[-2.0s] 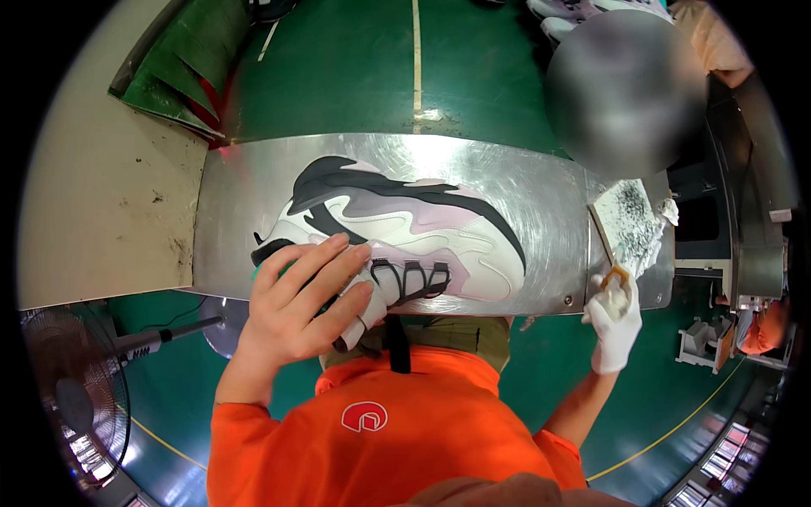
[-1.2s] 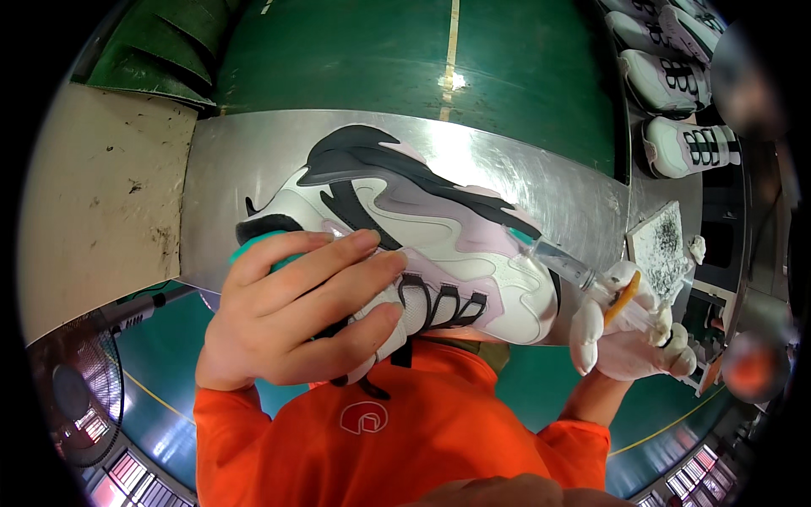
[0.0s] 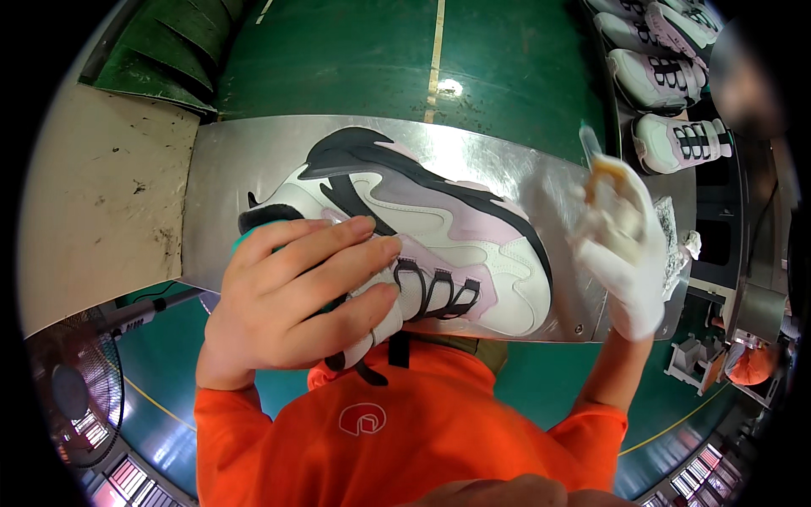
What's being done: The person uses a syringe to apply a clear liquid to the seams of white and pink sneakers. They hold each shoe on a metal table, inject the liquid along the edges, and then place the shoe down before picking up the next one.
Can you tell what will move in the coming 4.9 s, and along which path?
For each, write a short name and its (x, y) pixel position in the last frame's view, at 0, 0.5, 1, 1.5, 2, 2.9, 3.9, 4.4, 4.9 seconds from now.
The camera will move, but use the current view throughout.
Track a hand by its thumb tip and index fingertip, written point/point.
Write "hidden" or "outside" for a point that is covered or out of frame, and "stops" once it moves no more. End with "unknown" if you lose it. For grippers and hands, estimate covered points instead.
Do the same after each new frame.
clear syringe with green tip: (596, 158) (535, 126) (548, 132) (637, 291) (586, 285) (574, 276) (578, 322) (580, 339) (576, 341)
white and pink sneaker: (403, 243) (399, 245) (403, 248) (408, 245) (406, 245) (408, 245) (407, 271) (406, 275) (415, 275)
left hand: (376, 304)/(377, 293) (360, 298)/(380, 288) (345, 300)/(375, 283) (344, 301)/(373, 285) (358, 296)/(374, 291) (359, 292)/(369, 288) (385, 355)/(368, 349) (380, 355)/(369, 352) (396, 362)/(377, 349)
right hand: (573, 236)/(599, 167) (490, 204)/(523, 133) (528, 210)/(540, 130) (608, 328)/(634, 284) (673, 414)/(607, 292) (671, 393)/(590, 281) (620, 408)/(573, 315) (612, 426)/(582, 349) (599, 436)/(568, 335)

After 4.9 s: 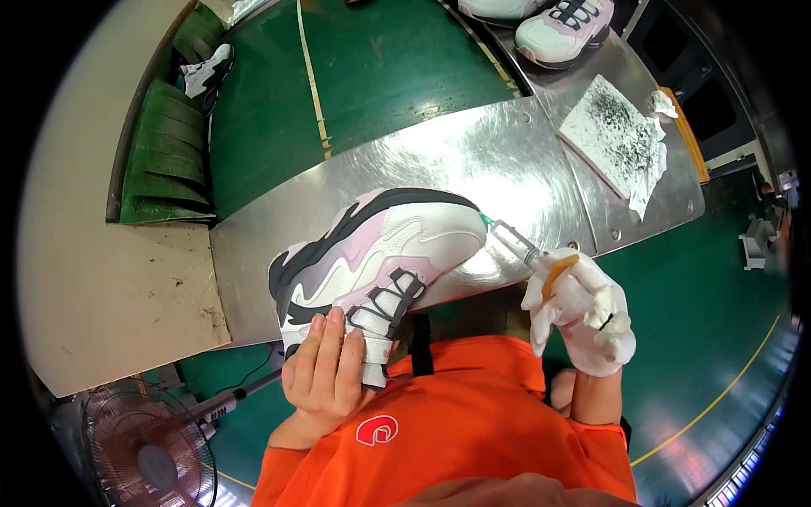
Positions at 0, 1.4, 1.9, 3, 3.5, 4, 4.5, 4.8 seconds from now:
clear syringe with green tip: (526, 250) (482, 251) (497, 239) (342, 148) (478, 58) (607, 166) (604, 157) (597, 150)
white and pink sneaker: (370, 264) (380, 192) (340, 230) (343, 206) (356, 186) (261, 21) (308, 7) (308, 7)
left hand: (378, 340)/(352, 329) (352, 178)/(358, 141) (449, 199)/(447, 181) (220, 172)/(245, 138) (240, 123)/(268, 111) (211, 49)/(222, 57) (318, 27)/(319, 34) (539, 40)/(535, 72)
right hand: (608, 345)/(537, 254) (478, 369)/(480, 269) (540, 373)/(508, 258) (487, 197)/(361, 152) (528, 175)/(490, 63) (537, 218)/(593, 169) (556, 202)/(601, 161) (550, 188)/(592, 149)

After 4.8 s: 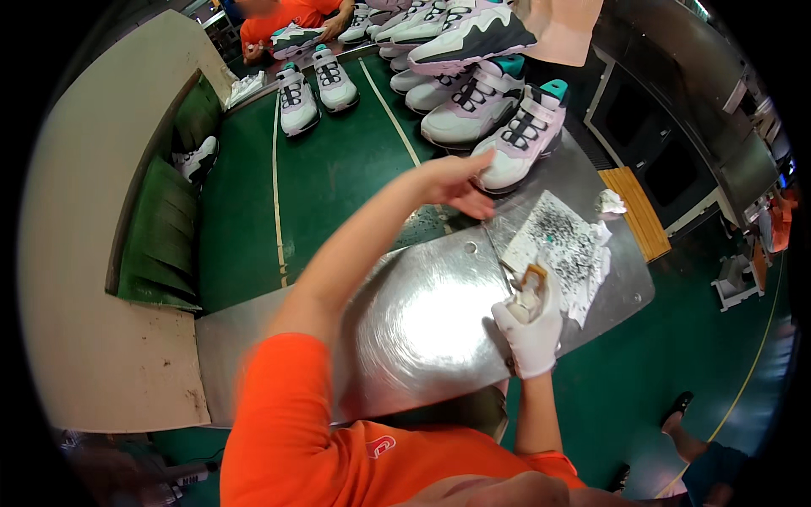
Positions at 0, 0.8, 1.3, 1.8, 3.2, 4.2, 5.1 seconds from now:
clear syringe with green tip: (537, 266) (533, 273) (535, 336) (406, 351) (442, 369) (435, 386) (408, 357)
white and pink sneaker: (521, 142) (329, 358) (310, 365) (304, 381) (319, 399) (315, 393) (309, 340)
left hand: (492, 158)/(489, 186) (426, 465)/(438, 435) (274, 408)/(262, 398) (289, 434)/(283, 427) (312, 451)/(314, 451) (310, 447)/(315, 446) (272, 371)/(256, 328)
right hand: (493, 307)/(534, 264) (500, 312)/(525, 268) (526, 382)/(531, 331) (565, 387)/(433, 351) (572, 417)/(461, 368) (521, 476)/(462, 382) (425, 462)/(407, 381)

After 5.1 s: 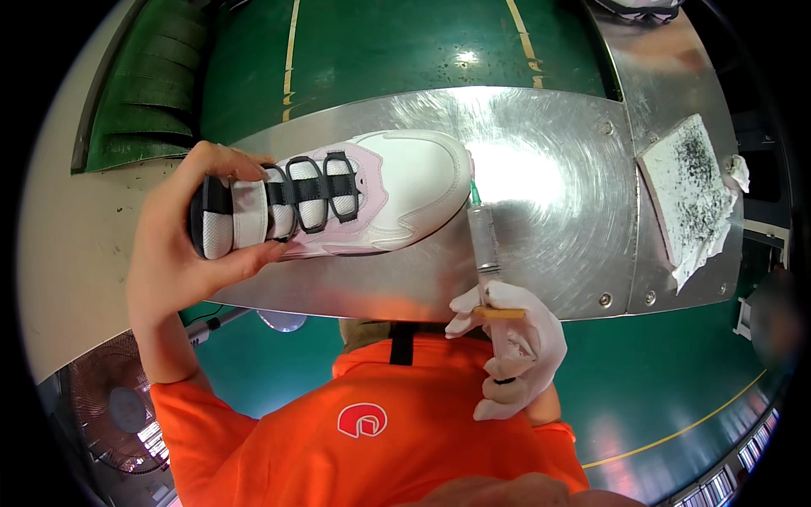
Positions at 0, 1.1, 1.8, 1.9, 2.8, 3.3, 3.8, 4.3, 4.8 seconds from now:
clear syringe with green tip: (485, 253) (577, 340) (302, 117) (313, 124) (557, 65) (666, 245) (669, 220) (677, 227) (681, 259)
white and pink sneaker: (336, 196) (233, 298) (275, 207) (283, 205) (302, 162) outside outside stops
white and pink sneaker: hidden hidden hidden hidden hidden hidden hidden (387, 32) (338, 231)
left hand: (269, 251)/(247, 182) (205, 149)/(328, 3) (173, 136)/(208, 97) (182, 134)/(218, 100) (205, 65)/(246, 51) outside unknown
right hand: (464, 407)/(478, 296) outside/(574, 331) (325, 279)/(375, 95) (329, 318)/(385, 105) (620, 262)/(585, 89) (574, 273)/(653, 239) (592, 261)/(665, 225) (626, 257)/(670, 220) (630, 293)/(685, 244)

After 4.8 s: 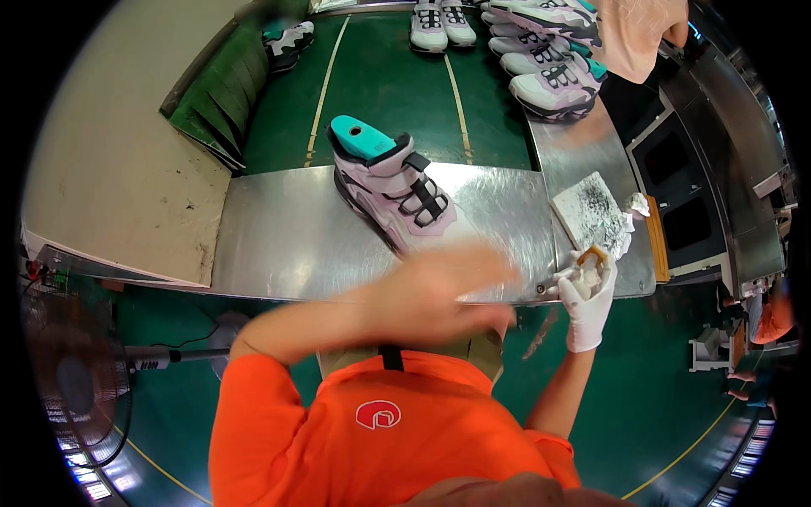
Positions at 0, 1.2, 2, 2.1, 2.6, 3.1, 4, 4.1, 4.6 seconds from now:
clear syringe with green tip: (592, 253) (485, 242) (509, 264) (511, 268) (515, 288) (503, 282) (469, 267) stops
white and pink sneaker: (403, 200) (365, 251) (368, 274) (370, 272) (372, 270) (376, 257) (394, 205) (395, 205) (377, 214)
left hand: (488, 303)/(508, 271) (337, 304)/(336, 284) (336, 324)/(358, 322) (337, 325)/(359, 322) (340, 321)/(360, 315) (340, 310)/(363, 299) (341, 231)/(361, 181) (331, 235)/(359, 178) (455, 214)/(448, 209)
right hand: (561, 282)/(594, 246) (615, 274)/(516, 243) (618, 313)/(530, 261) (612, 322)/(531, 265) (594, 357)/(544, 307) (550, 400)/(512, 298) (459, 368)/(467, 284) (457, 364)/(465, 284) (466, 370)/(467, 281)

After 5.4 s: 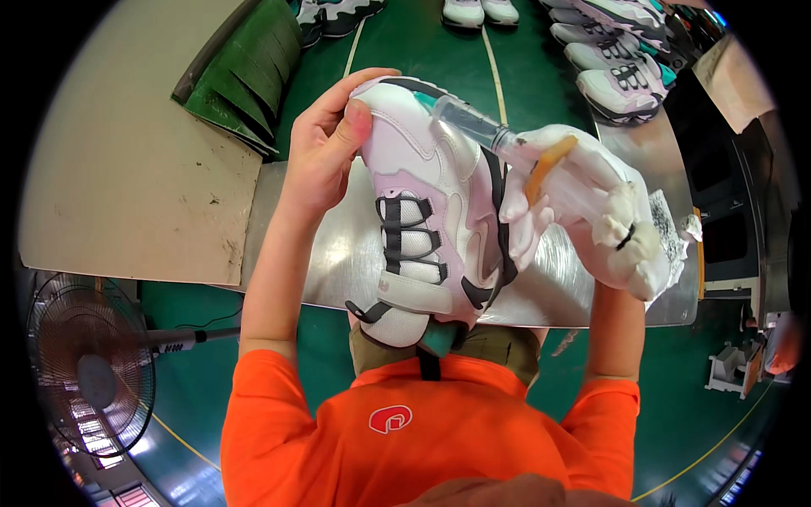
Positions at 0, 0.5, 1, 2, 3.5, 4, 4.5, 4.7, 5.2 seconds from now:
clear syringe with green tip: (497, 137) (465, 139) (485, 163) (623, 295) (688, 274) (636, 258) (640, 259) (642, 262) (634, 264)
white and pink sneaker: (428, 209) (396, 180) (394, 185) outside outside stops
white and pink sneaker: (623, 93) (623, 93) (623, 93) (623, 93) (623, 93) (610, 86) (537, 86) (452, 189) (432, 224)
left hand: (364, 103)/(389, 75) (331, 111)/(361, 106) (334, 114)/(362, 119) outside/(364, 1) (662, 212)/(678, 225) (586, 73)/(576, 88) (607, 7)/outside (524, 90)/(524, 102) (443, 232)/(439, 177)
right hand: (609, 243)/(507, 137) (535, 181)/(479, 148) (600, 259)/(511, 168) (575, 312)/(606, 297) (704, 301)/(692, 279) (591, 291)/(631, 260) (599, 281)/(633, 258) (601, 276)/(635, 253) (589, 288)/(629, 258)

